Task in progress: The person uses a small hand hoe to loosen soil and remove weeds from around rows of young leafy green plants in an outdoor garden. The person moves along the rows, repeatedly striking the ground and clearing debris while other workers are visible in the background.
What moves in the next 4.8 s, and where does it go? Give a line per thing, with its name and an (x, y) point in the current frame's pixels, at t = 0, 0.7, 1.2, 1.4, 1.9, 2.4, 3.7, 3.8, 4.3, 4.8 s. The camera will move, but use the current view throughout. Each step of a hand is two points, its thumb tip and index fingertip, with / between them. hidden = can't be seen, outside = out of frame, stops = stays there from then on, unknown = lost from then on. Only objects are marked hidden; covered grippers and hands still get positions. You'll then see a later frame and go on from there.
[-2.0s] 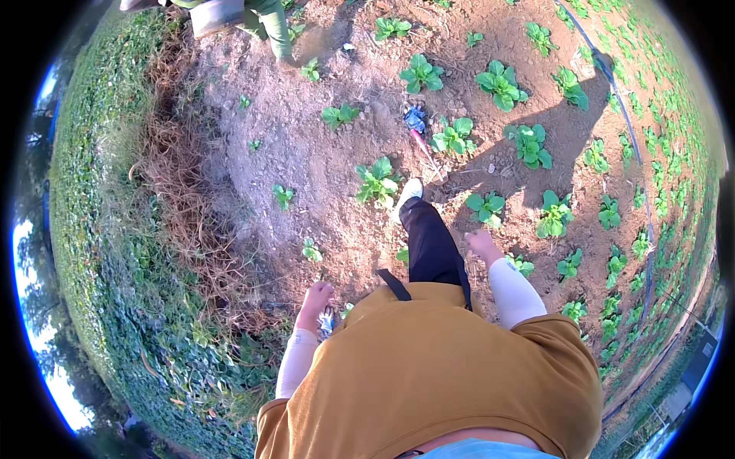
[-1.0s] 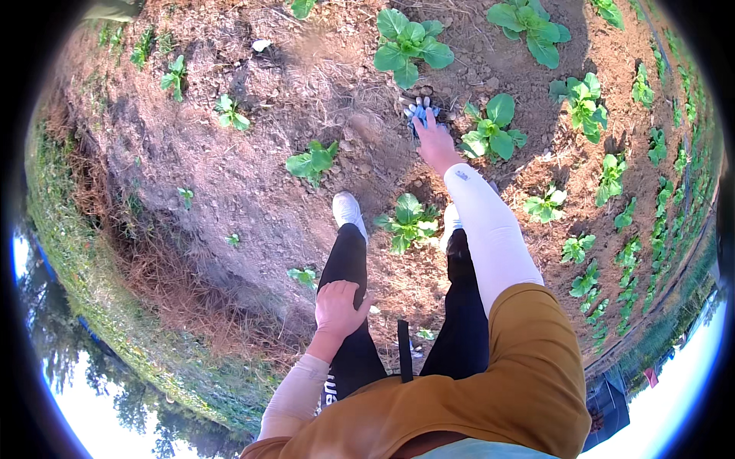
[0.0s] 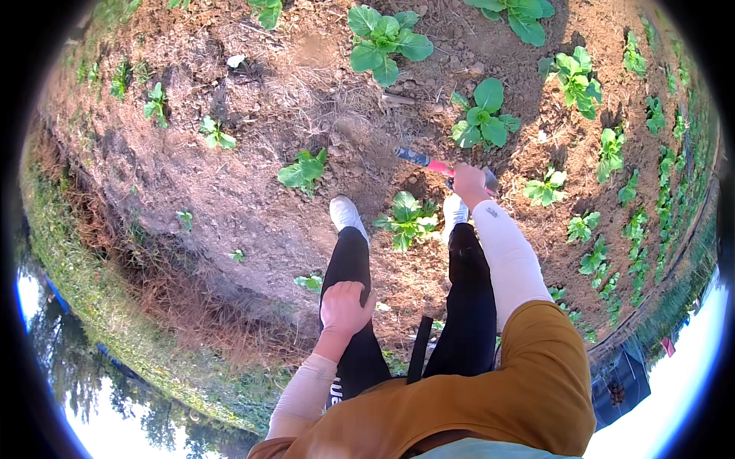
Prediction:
small hand hoe with pink handle: (441, 168) (431, 361) (374, 389) outside (360, 412) (451, 452) (576, 446) (574, 458) (592, 432) (595, 410)
left hand: (373, 295)/(362, 292) (430, 425)/(442, 370) outside/(386, 457) unknown
right hand: (458, 178)/(458, 175) (447, 413)/(442, 413) unknown

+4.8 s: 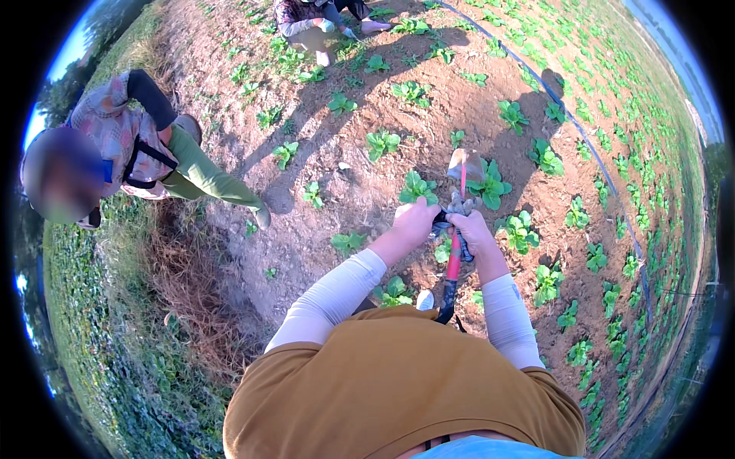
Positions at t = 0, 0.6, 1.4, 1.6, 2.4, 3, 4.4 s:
small hand hoe with pink handle: (456, 243) (442, 226) (424, 226) (422, 224) (441, 218) (439, 233) (459, 268)
left hand: (431, 222)/(436, 218) (425, 189)/(433, 187) (421, 178)/(433, 182) (419, 172)/(431, 174) (429, 142)/(443, 155) (451, 187)/(456, 187) (476, 232)/(472, 228)
right hand: (449, 217)/(449, 217) (435, 203)/(435, 205) (418, 203)/(418, 203) (410, 205)/(410, 203) (426, 188)/(418, 174) (455, 169)/(446, 170) (487, 217)/(480, 221)

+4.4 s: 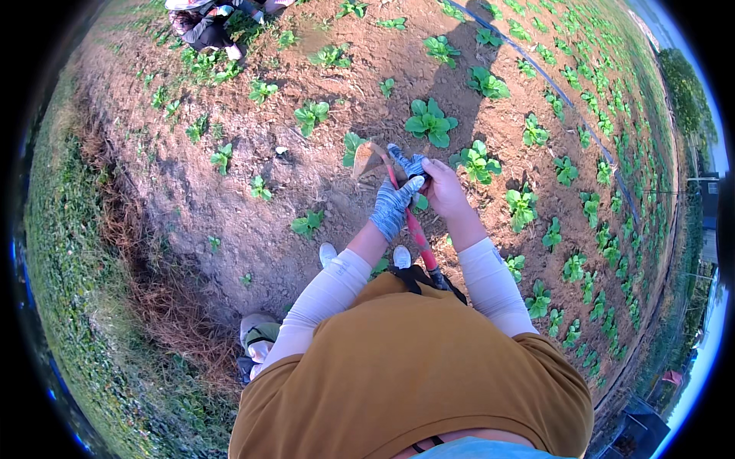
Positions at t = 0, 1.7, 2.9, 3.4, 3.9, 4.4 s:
small hand hoe with pink handle: (411, 220) (394, 166) (391, 199) (345, 189) (315, 139) (354, 122)
left hand: (417, 177)/(414, 174) (406, 173)/(399, 176) (399, 201)/(395, 198) (356, 185)/(358, 187) (321, 99)/(328, 110) (337, 92)/(340, 107)
right hand: (425, 158)/(419, 164) (406, 176)/(402, 174) (375, 175)/(364, 175) (343, 157)/(334, 165) (343, 139)/(342, 151) (335, 145)/(333, 155)

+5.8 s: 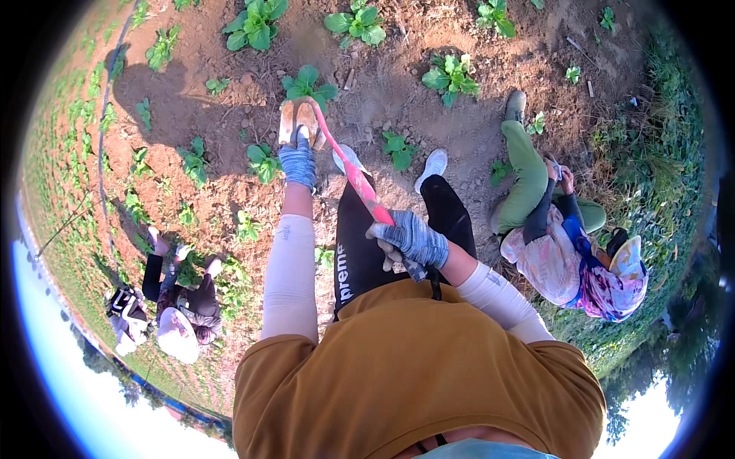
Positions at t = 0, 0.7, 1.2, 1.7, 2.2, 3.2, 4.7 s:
small hand hoe with pink handle: (357, 179) (412, 92) (407, 82) (406, 95) (366, 103) (365, 96) (366, 103)
short flat piece of wood: (349, 80) (349, 80) (346, 85) (342, 89) (321, 108) (378, 108) (380, 97)
left hand: (303, 130)/(296, 120) (323, 141)/(314, 133) (355, 81)/(349, 69) (338, 79)/(331, 74) (305, 79)/(311, 77) (345, 85)/(355, 82) (351, 87)/(358, 95)
right hand: (376, 230)/(377, 239) (414, 115)/(411, 124) (413, 105)/(416, 113) (415, 114)/(407, 124) (386, 127)/(394, 121) (379, 114)/(381, 110) (384, 101)/(386, 90)

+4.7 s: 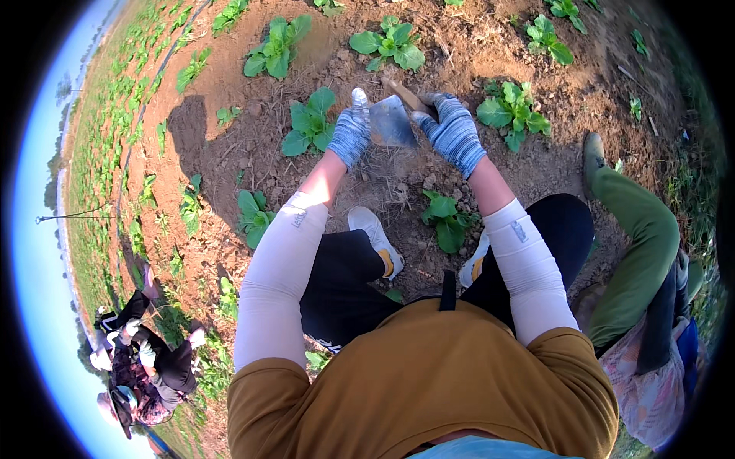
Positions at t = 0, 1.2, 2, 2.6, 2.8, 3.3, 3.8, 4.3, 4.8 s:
small hand hoe with pink handle: (389, 124) (369, 103) (454, 143) (429, 146) (387, 114) (386, 124) (371, 110) (362, 69) (409, 142)
short flat piece of wood: (408, 98) (387, 120) (367, 121) (351, 158) (395, 214) (382, 222) (371, 228) (363, 234) (360, 227)
left hand: (362, 88)/(377, 115) (378, 88)/(375, 79) (384, 138)/(382, 136) (374, 205)/(366, 192) (397, 245)/(395, 233) (402, 242)/(407, 234) (420, 264)/(422, 258) (418, 252)/(420, 245) (420, 247)/(422, 242)
right hand: (417, 116)/(421, 100) (383, 135)/(399, 109) (450, 161)/(454, 171) (431, 178)/(434, 189) (396, 145)/(403, 155) (411, 144)/(416, 156) (394, 127)/(400, 142) (374, 83)/(376, 98) (426, 164)/(425, 180)

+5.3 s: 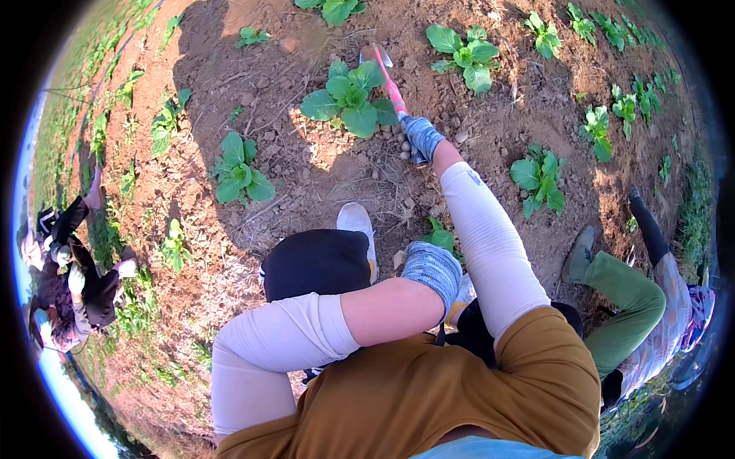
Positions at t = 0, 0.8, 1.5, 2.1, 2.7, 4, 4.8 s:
small hand hoe with pink handle: (393, 91) (439, 197) (475, 145) (510, 181) (506, 234) (310, 155) (374, 182)
left hand: (438, 285)/(437, 279) (437, 284)/(434, 274) (428, 282)/(423, 266) (432, 236)/(415, 216) (426, 222)/(410, 199) (467, 264)/(476, 253) (438, 268)/(445, 254)
right hand: (404, 117)/(401, 135) (436, 225)/(430, 235) (468, 179)/(455, 190) (505, 203)/(487, 215) (497, 264)/(479, 276) (329, 181)/(341, 197) (399, 204)/(414, 206)

